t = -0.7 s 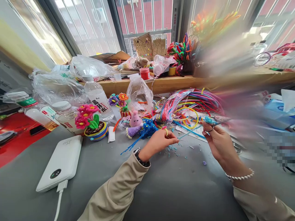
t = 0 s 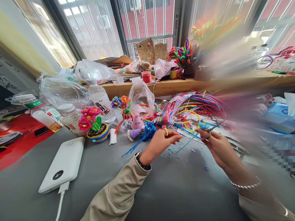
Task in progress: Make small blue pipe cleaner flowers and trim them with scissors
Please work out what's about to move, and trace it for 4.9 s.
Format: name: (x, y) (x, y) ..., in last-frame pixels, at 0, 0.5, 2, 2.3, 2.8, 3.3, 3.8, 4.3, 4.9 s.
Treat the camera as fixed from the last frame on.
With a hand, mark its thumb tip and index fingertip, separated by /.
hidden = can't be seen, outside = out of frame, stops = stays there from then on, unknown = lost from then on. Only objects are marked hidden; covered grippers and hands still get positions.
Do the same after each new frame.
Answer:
light blue pipe cleaner flower: (201, 126) (190, 128) (164, 108) (163, 108) (163, 108) (161, 108) (153, 111) (148, 114) (163, 107)
small metal scissors: (212, 130) (206, 133) (178, 156) (179, 154) (179, 154) (179, 152) (183, 153) (185, 150) (180, 154)
left hand: (182, 138)/(182, 141) (188, 145)/(185, 146) (176, 127)/(176, 128) (175, 127)/(175, 126) (176, 127)/(176, 128) (174, 126)/(175, 127) (170, 124)/(168, 125) (168, 122)/(167, 124) (172, 124)/(170, 127)
right hand: (200, 131)/(198, 131) (194, 134)/(192, 140) (182, 168)/(179, 182) (184, 167)/(181, 182) (185, 167)/(181, 182) (183, 164)/(185, 181) (182, 159)/(187, 177) (187, 158)/(188, 175) (186, 164)/(185, 179)

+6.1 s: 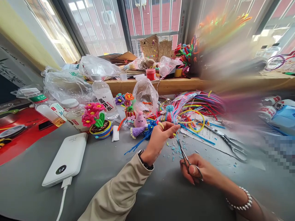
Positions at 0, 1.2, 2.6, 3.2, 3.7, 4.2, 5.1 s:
light blue pipe cleaner flower: (170, 109) (165, 108) (171, 108) (168, 107) (166, 105) (163, 104) (167, 105)
left hand: (181, 126)/(177, 130) (178, 124)/(175, 127) (180, 125)/(180, 129) (177, 123)/(178, 127) (175, 121)/(177, 124) (173, 120)/(177, 123) (175, 122)/(179, 124)
right hand: (190, 169)/(193, 186) (187, 165)/(192, 186) (192, 170)/(189, 189) (187, 167)/(194, 184) (190, 163)/(192, 183) (194, 169)/(188, 186) (194, 172)/(195, 189)

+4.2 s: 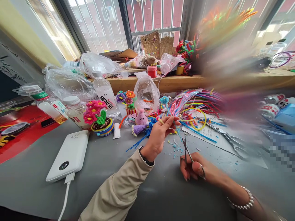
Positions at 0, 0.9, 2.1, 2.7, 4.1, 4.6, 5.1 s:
light blue pipe cleaner flower: (165, 101) (168, 102) (172, 104) (174, 106) (167, 105) (176, 104) (173, 107)
left hand: (175, 118)/(179, 120) (176, 120)/(180, 122) (180, 121)/(180, 126) (183, 123)/(182, 129) (178, 120)/(180, 123) (182, 123)/(185, 125) (183, 124)/(183, 129)
right hand: (196, 166)/(188, 183) (195, 169)/(196, 186) (191, 166)/(190, 181) (193, 168)/(194, 183) (200, 165)/(198, 181) (198, 166)/(193, 183) (197, 167)/(189, 186)

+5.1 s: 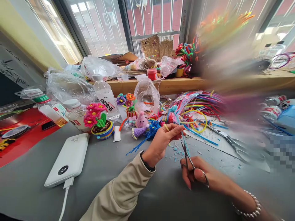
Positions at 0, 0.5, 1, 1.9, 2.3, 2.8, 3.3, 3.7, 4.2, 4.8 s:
light blue pipe cleaner flower: (173, 110) (174, 111) (175, 111) (169, 109) (170, 109) (176, 112) (176, 112) (172, 111) (173, 112) (179, 115)
left hand: (184, 127)/(184, 132) (185, 127)/(185, 133) (185, 128)/(185, 133) (181, 125)/(179, 129) (182, 125)/(180, 130) (186, 130)/(184, 135) (187, 130)/(184, 135) (184, 127)/(182, 133) (184, 128)/(181, 134) (188, 131)/(184, 138)
right hand: (199, 172)/(191, 191) (203, 173)/(193, 194) (197, 171)/(198, 193) (188, 168)/(200, 185) (195, 167)/(192, 185) (199, 169)/(196, 189) (201, 166)/(194, 191) (192, 165)/(196, 187) (197, 162)/(189, 183) (192, 168)/(195, 186)

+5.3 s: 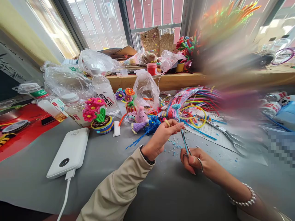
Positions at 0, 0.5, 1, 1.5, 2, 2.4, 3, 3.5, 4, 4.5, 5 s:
light blue pipe cleaner flower: (176, 108) (173, 109) (174, 109) (173, 109) (172, 108) (173, 110) (173, 110) (172, 109) (180, 115) (179, 113) (177, 113)
left hand: (185, 124)/(180, 131) (179, 119)/(178, 119) (180, 120)/(180, 120) (181, 121)/(180, 120) (179, 119)/(177, 119) (182, 121)/(181, 121) (181, 120)/(180, 121) (181, 120)/(178, 120) (186, 125)/(183, 128) (184, 123)/(182, 127) (183, 122)/(182, 127)
right hand: (189, 158)/(195, 176) (187, 162)/(194, 177) (196, 161)/(189, 179) (193, 163)/(194, 179) (189, 162)/(195, 178) (193, 161)/(193, 179) (186, 161)/(196, 175) (188, 158)/(192, 175) (192, 162)/(195, 176) (188, 161)/(196, 175) (187, 160)/(198, 175)

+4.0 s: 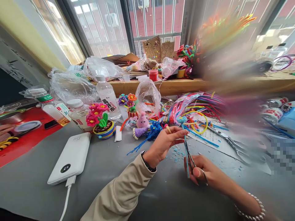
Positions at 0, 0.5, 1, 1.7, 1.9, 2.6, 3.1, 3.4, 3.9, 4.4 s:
light blue pipe cleaner flower: (182, 121) (182, 120) (180, 119) (197, 133) (196, 132) (193, 129) (185, 122) (183, 120) (179, 123) (181, 123)
small metal scissors: (189, 157) (189, 155) (190, 158) (198, 156) (196, 155) (195, 153) (199, 142) (199, 143) (202, 146) (190, 156)
left hand: (188, 132)/(186, 134) (187, 129)/(185, 133) (185, 128)/(184, 133) (199, 147)/(197, 151) (197, 144)/(196, 149) (195, 141)/(191, 146) (189, 133)/(188, 135) (187, 131)/(186, 132) (181, 127)/(181, 130) (182, 127)/(182, 131)
right hand: (196, 170)/(198, 185) (191, 169)/(200, 184) (190, 167)/(201, 184) (193, 159)/(191, 178) (199, 159)/(191, 175) (206, 159)/(193, 172) (190, 154)/(190, 157) (187, 153)/(188, 156) (188, 154)/(194, 160) (198, 172)/(192, 180)

